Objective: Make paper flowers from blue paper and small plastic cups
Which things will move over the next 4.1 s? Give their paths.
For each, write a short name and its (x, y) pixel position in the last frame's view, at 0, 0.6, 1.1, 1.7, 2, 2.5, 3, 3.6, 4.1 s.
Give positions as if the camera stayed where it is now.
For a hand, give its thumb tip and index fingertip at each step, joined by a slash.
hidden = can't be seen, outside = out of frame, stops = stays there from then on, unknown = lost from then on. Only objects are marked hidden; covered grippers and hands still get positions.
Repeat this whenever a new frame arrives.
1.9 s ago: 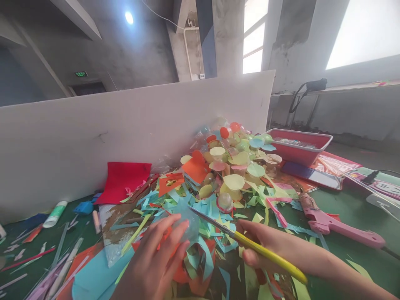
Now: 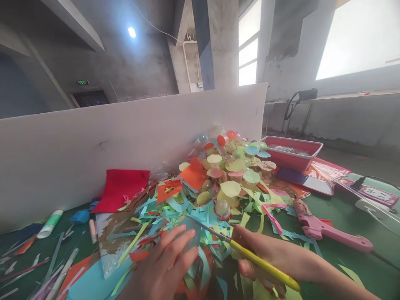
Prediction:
scissors with yellow and red handles: (234, 244) (234, 247) (234, 233) (231, 242) (231, 249) (231, 249) (231, 243) (231, 248) (230, 250)
left hand: (175, 262)/(196, 255) (181, 266)/(198, 267) (171, 253)/(193, 242) (179, 255)/(186, 234) (178, 261)/(193, 245) (180, 264)/(196, 250) (182, 261)/(197, 242) (185, 246)/(176, 238) (187, 250)/(181, 245)
right hand: (234, 268)/(243, 256) (230, 264)/(244, 258) (228, 245)/(244, 243) (230, 261)/(229, 245) (228, 270)/(235, 259) (226, 267)/(236, 262) (224, 257)/(242, 259) (225, 276)/(237, 255) (221, 261)/(240, 258)

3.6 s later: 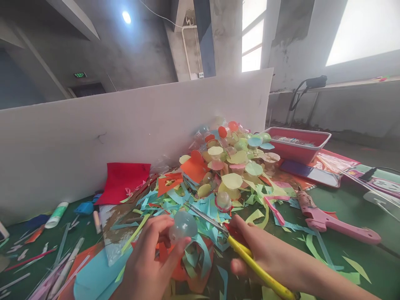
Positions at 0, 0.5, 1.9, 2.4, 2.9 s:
left hand: (184, 238)/(175, 230) (186, 242)/(180, 238) (178, 232)/(173, 215) (186, 243)/(180, 221) (187, 243)/(178, 223)
right hand: (225, 268)/(237, 247) (221, 253)/(240, 250) (223, 266)/(229, 247) (221, 275)/(228, 257) (223, 266)/(231, 247)

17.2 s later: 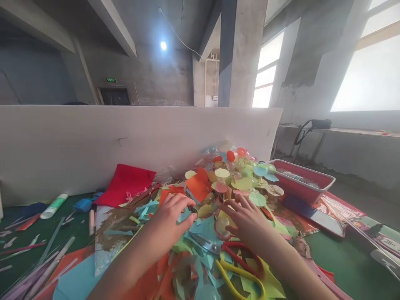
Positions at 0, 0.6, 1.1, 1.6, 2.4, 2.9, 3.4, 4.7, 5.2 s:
blue paper with clear plastic dome: (208, 293) (208, 293) (208, 293) (208, 293) (208, 293) (208, 293) (208, 293) outside outside
small clear plastic cup: (223, 225) (215, 221) (210, 219) (204, 217) (221, 216) (219, 272) (215, 284) (214, 290) (214, 289)
left hand: (195, 214)/(196, 211) (214, 239)/(210, 211) (216, 229)/(211, 209) (208, 226)/(204, 207) (209, 222)/(218, 227) (209, 275)/(208, 283) (207, 287)/outside outside (195, 282)/(188, 261)
right hand: (230, 226)/(220, 208) (222, 226)/(216, 212) (221, 221)/(219, 211) (229, 212)/(225, 202) (238, 201)/(222, 209) (215, 251)/(213, 262) (213, 265)/(209, 268) (220, 283)/(217, 278) (213, 273)/(211, 270)

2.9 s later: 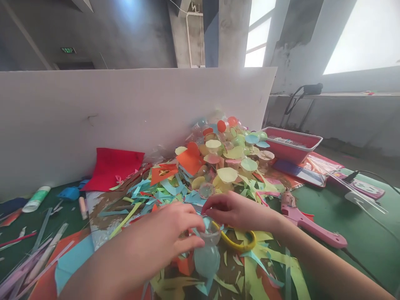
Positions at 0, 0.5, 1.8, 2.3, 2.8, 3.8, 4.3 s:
blue paper with clear plastic dome: (207, 259) (207, 259) (207, 263) (208, 261) (208, 260) (193, 221) (193, 221)
small clear plastic cup: (211, 231) (208, 241) (208, 245) (207, 245) (211, 236) (205, 207) (204, 209)
left hand: (202, 235)/(201, 241) (199, 245)/(197, 261) (196, 264)/(196, 262) (186, 243)/(180, 227) unknown
right hand: (207, 215)/(206, 224) (206, 226)/(202, 229) (213, 240)/(210, 236) (206, 233)/(205, 231) (208, 261)/(199, 230) (208, 200)/(201, 197) (208, 202)/(205, 209)

